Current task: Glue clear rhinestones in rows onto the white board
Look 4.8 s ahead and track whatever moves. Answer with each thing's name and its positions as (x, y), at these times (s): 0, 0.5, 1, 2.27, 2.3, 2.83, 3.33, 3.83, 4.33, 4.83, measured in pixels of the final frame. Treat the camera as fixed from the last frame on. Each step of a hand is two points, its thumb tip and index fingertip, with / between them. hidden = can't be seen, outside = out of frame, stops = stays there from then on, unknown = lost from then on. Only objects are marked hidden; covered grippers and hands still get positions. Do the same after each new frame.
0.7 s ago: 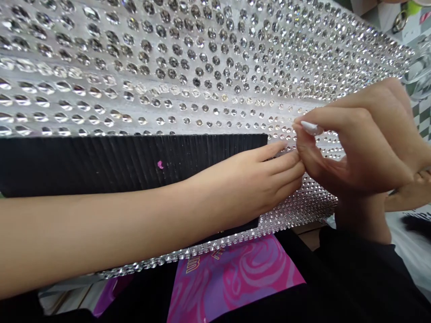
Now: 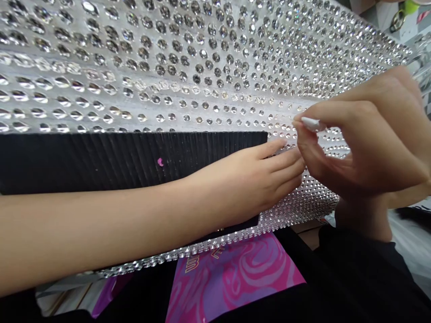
clear plastic glue piping cone: (306, 122) (303, 119) (306, 112) (312, 107) (312, 107) (304, 107) (304, 106) (308, 98) (293, 103) (290, 103)

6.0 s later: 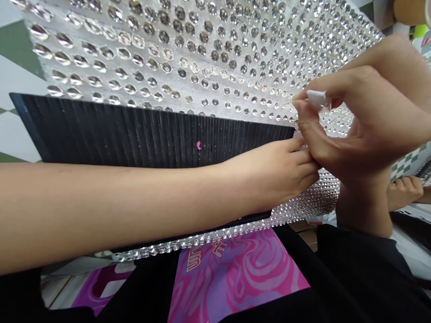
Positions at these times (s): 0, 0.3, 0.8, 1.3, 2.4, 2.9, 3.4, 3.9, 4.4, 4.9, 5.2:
clear plastic glue piping cone: (317, 98) (316, 102) (311, 94) (306, 93) hidden outside hidden hidden (351, 101) (324, 99) (312, 99)
left hand: (298, 180)/(305, 177) (298, 180)/(306, 176) (299, 181)/(307, 175) (300, 180)/(308, 175) (325, 187)/(323, 167) (426, 194)/(428, 193) unknown
right hand: (306, 98)/(306, 115) (300, 99)/(316, 120) (300, 78)/(303, 115) (303, 85)/(290, 108) unknown

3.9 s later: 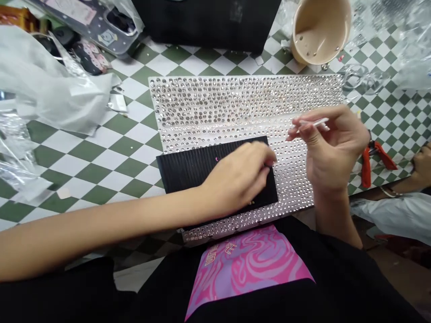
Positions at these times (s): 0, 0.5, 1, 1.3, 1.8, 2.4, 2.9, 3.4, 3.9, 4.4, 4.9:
clear plastic glue piping cone: (312, 124) (267, 118) (260, 120) (256, 121) (263, 118) (259, 123) (257, 119) (251, 125) (234, 137) (243, 143) (243, 141)
left hand: (268, 167)/(274, 164) (273, 205)/(271, 212) unknown
right hand: (295, 128)/(302, 123) (263, 123)/(257, 115) (255, 130)/(247, 118) (253, 128)/(243, 119) (253, 121)/(251, 119) (253, 120)/(246, 122) (247, 123)/(243, 114) (251, 135)/(254, 112) (241, 168)/(250, 153) (244, 175)/(250, 162) (245, 177)/(254, 167)

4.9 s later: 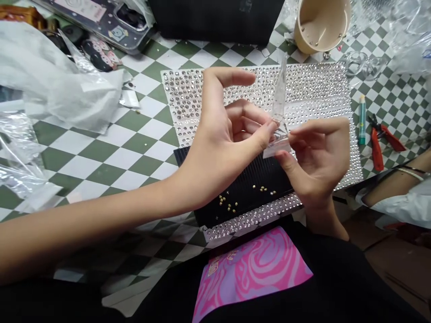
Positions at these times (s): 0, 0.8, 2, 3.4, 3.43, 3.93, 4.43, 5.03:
clear plastic glue piping cone: (278, 112) (294, 112) (302, 106) (311, 111) (312, 110) (299, 114) (300, 121) (301, 121)
left hand: (295, 126)/(255, 87) (313, 158)/(266, 119) (307, 145)/(269, 117) (319, 151)/(281, 136) (317, 149)/(283, 141) (303, 158)/(281, 174) (291, 166)/(268, 188) (287, 166)/(282, 176)
right hand: (276, 156)/(287, 142) (282, 154)/(284, 164) (288, 150)/(299, 145) (291, 154)/(289, 172) (292, 154)/(290, 172) (289, 159)/(296, 176) (285, 164)/(274, 174) (282, 163)/(290, 178)

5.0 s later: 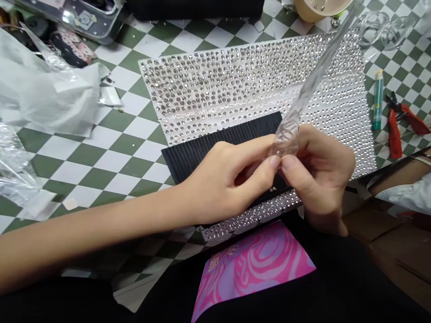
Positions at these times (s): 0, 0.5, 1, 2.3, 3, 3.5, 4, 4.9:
clear plastic glue piping cone: (298, 108) (291, 108) (309, 107) (287, 95) (296, 93) (285, 94) (244, 157) (249, 141)
left hand: (282, 164)/(277, 175) (285, 162)/(268, 185) (281, 162)/(278, 162) (286, 149)/(310, 132) (284, 141)/(322, 137) (284, 141)/(308, 144) (281, 156)/(326, 156) (274, 132)/(292, 122)
right hand: (276, 161)/(286, 178) (275, 162)/(283, 178) (280, 158)/(288, 153) (273, 157)/(270, 180) (269, 161)/(270, 185) (259, 161)/(255, 179) (258, 172)/(253, 193) (264, 166)/(277, 193)

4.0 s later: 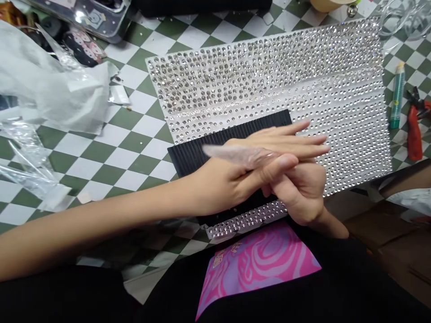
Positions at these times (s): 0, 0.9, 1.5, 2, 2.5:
clear plastic glue piping cone: (251, 157) (256, 140) (257, 117) (251, 142) (256, 142)
left hand: (289, 157)/(339, 159) (282, 132)/(302, 120) (294, 148)/(323, 130) (287, 155)/(318, 161) (278, 133)/(309, 111)
right hand: (264, 173)/(259, 194) (271, 167)/(284, 195) (273, 166)/(277, 192) (267, 170)/(276, 196) (272, 165)/(283, 194)

